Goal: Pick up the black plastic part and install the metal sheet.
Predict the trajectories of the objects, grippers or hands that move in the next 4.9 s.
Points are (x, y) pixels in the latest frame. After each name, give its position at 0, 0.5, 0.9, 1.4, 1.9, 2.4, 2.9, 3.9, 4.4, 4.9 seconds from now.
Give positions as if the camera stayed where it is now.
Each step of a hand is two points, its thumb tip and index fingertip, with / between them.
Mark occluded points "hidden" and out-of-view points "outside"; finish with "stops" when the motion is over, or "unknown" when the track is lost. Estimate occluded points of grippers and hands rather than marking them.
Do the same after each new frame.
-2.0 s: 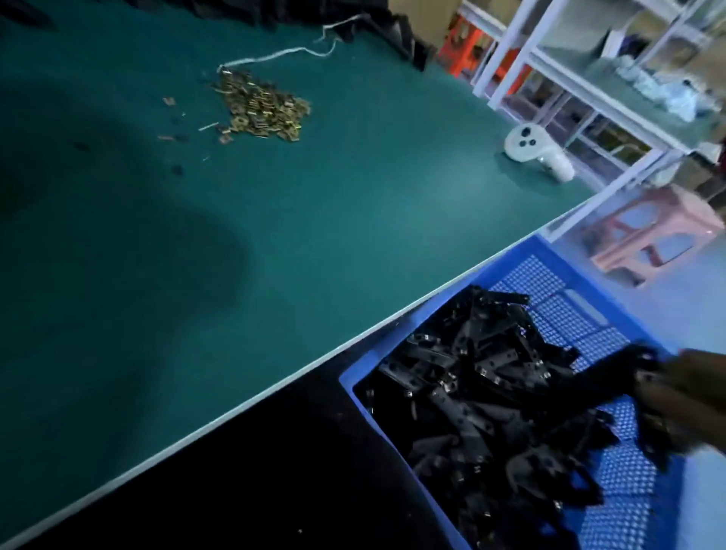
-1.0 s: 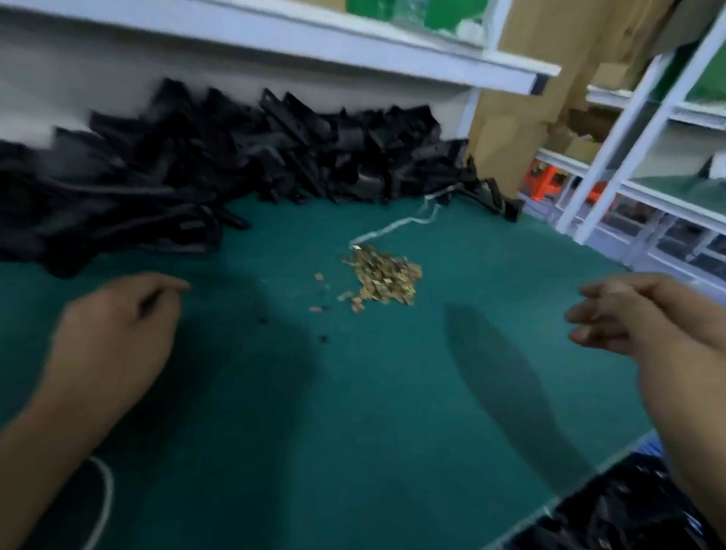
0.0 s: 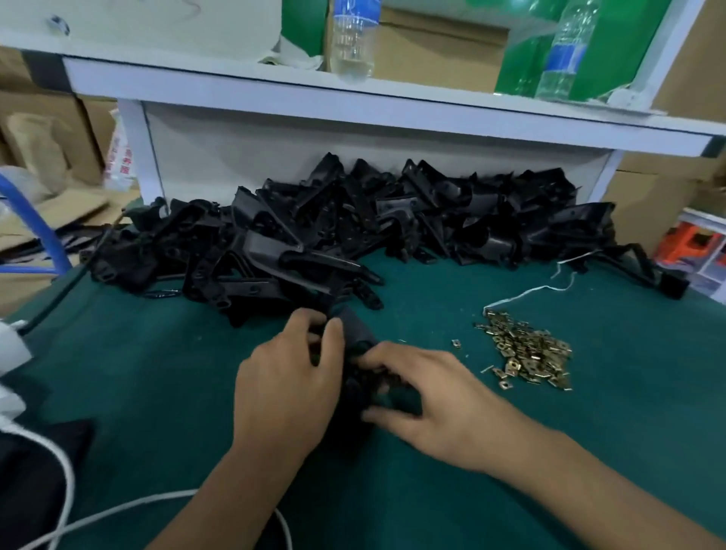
black plastic bracket: (354, 361) (352, 310) (386, 326) (373, 326) (375, 319) (376, 324) (376, 323) (358, 306) (363, 313) (364, 313)
brass metal clip: hidden hidden hidden (461, 310) (462, 308) (436, 327) (433, 330) (407, 309) (411, 319) (411, 318)
left hand: (336, 317)/(333, 323) (361, 349)/(339, 276) (354, 354)/(354, 299) (344, 359)/(351, 324) (340, 347)/(345, 326) (336, 347)/(347, 321) (338, 350)/(348, 318) (324, 340)/(327, 301) (326, 344)/(331, 307) (327, 344)/(332, 309)
right hand: (367, 406)/(356, 378) (505, 334)/(515, 333) (497, 312)/(489, 315) (470, 306)/(458, 321) (471, 311)/(464, 313) (444, 332)/(437, 331) (441, 334)/(434, 331) (481, 344)/(478, 338) (483, 326)/(479, 330) (468, 348)/(472, 349)

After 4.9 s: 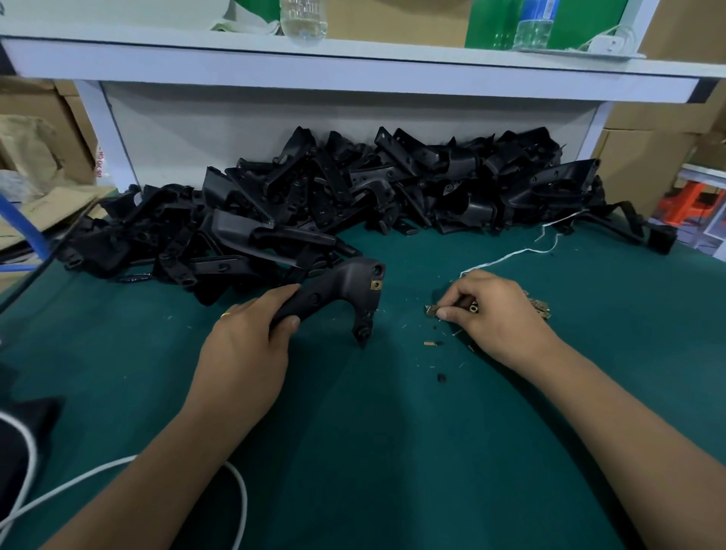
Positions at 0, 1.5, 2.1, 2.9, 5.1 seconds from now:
brass metal clip: (375, 285) (387, 262) (382, 254) (386, 266) hidden
brass metal clip: (433, 310) (398, 296) (395, 290) (396, 301) hidden
left hand: (291, 315)/(295, 280) (301, 311)/(309, 271) (301, 313)/(314, 276) (304, 313)/(324, 287) unknown
right hand: (440, 312)/(442, 313) (409, 288)/(400, 302) (405, 285)/(396, 304) (403, 293)/(397, 310) unknown

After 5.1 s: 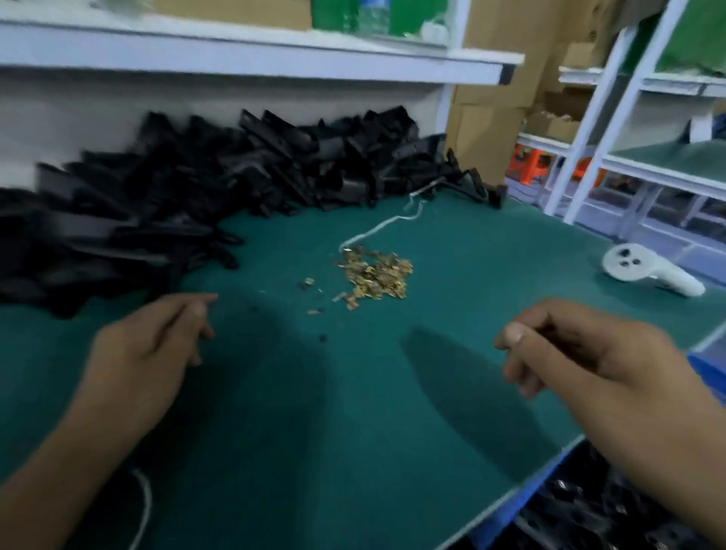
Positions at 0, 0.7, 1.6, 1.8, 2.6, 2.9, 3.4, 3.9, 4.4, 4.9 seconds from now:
black plastic bracket: hidden (181, 235) (224, 302) (201, 306) (203, 309) (216, 309) (220, 317) (226, 312) (232, 316) (244, 335)
brass metal clip: (307, 282) (307, 282) (307, 282) (307, 282) (255, 269) (245, 279) (242, 284) (249, 279) (249, 286) (251, 306)

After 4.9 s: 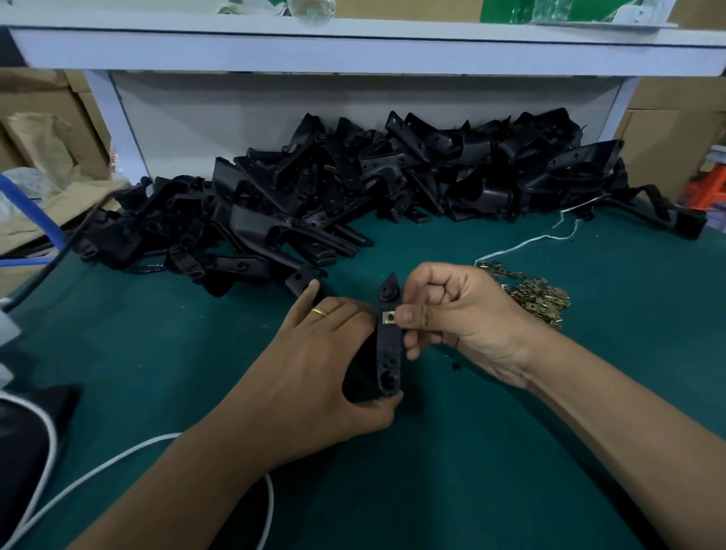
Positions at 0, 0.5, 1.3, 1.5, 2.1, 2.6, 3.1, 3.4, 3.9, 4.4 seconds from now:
black plastic bracket: (380, 349) (355, 321) (353, 324) (354, 324) (351, 316) stops
brass metal clip: (389, 318) (357, 291) (355, 290) (355, 291) (350, 280) (354, 282) (351, 278) stops
brass metal clip: hidden hidden (407, 284) (396, 290) (384, 297) (380, 305) (380, 300) (377, 300) (375, 303) (374, 309)
left hand: (403, 395)/(387, 337) (386, 352)/(357, 329) (385, 352)/(353, 334) (388, 353)/(348, 341) (384, 344)/(349, 326) (386, 347)/(355, 327) (386, 339)/(352, 325) (383, 339)/(353, 324) stops
right hand: (399, 315)/(404, 305) (435, 293)/(435, 295) (408, 291)/(402, 289) (400, 288)/(403, 283) (393, 303)/(395, 289) (390, 316)/(390, 299) (393, 313)/(394, 295) (387, 310)/(387, 290) (386, 313)/(387, 294) (390, 316)/(386, 301)

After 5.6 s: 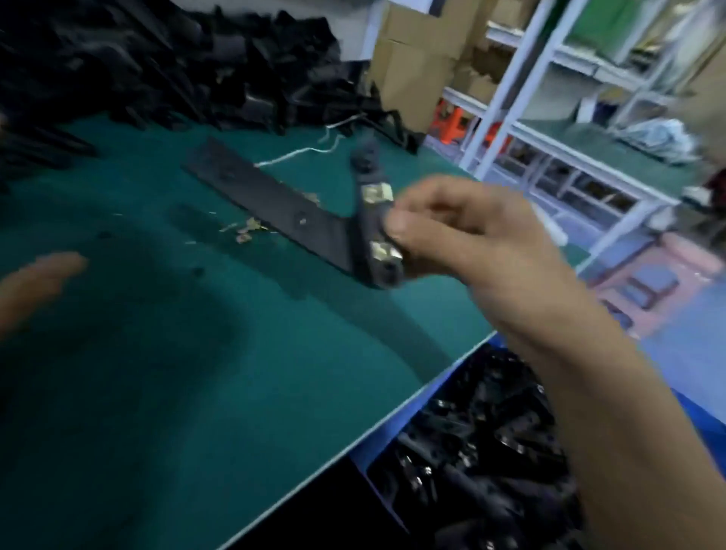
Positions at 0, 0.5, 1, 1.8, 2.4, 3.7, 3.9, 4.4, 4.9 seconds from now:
black plastic bracket: outside outside outside outside (27, 210) (60, 222) (50, 213) (60, 224) (65, 232)
brass metal clip: hidden hidden hidden hidden hidden (92, 194) (92, 190) (102, 199) (110, 216)

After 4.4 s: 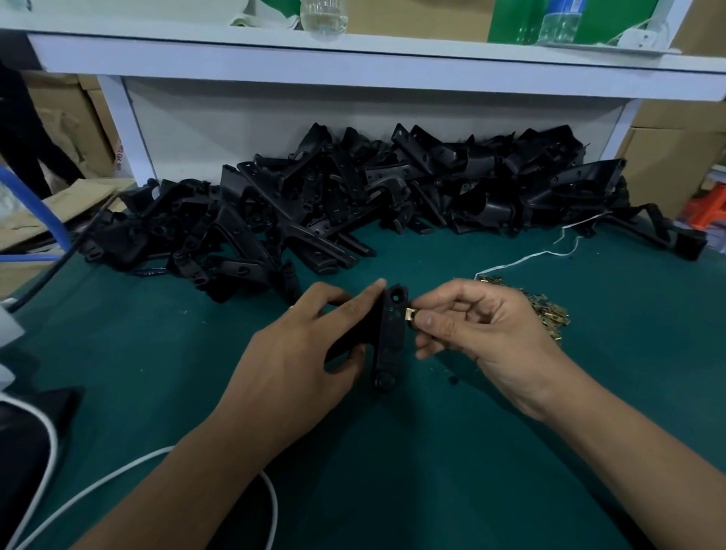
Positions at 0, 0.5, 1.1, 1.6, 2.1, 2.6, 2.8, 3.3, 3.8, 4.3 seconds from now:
black plastic bracket: (377, 329) (381, 336) (386, 338) (386, 334) (365, 308) (354, 305) (348, 304) (348, 306) (352, 310) (373, 321)
brass metal clip: (411, 314) (412, 328) (416, 332) (407, 321) (383, 290) (371, 287) (364, 285) (362, 289) (368, 294) (391, 306)
brass metal clip: hidden hidden hidden hidden hidden hidden hidden (484, 320) (448, 319) (409, 309)
left hand: (359, 350)/(379, 279) (367, 359)/(389, 288) (364, 358)/(391, 289) (364, 348)/(383, 280) (348, 330)/(351, 258) (339, 328)/(339, 262) (334, 324)/(332, 263) (330, 325)/(331, 264) (334, 328)/(335, 267) (350, 336)/(362, 273)
right hand: (423, 323)/(415, 309) (422, 336)/(425, 328) (423, 337)/(426, 328) (420, 323)/(423, 298) (414, 319)/(397, 292) (467, 294)/(457, 288) (488, 307)/(481, 306) (486, 319)/(490, 318) (453, 322)/(465, 314) (422, 314)/(413, 294)

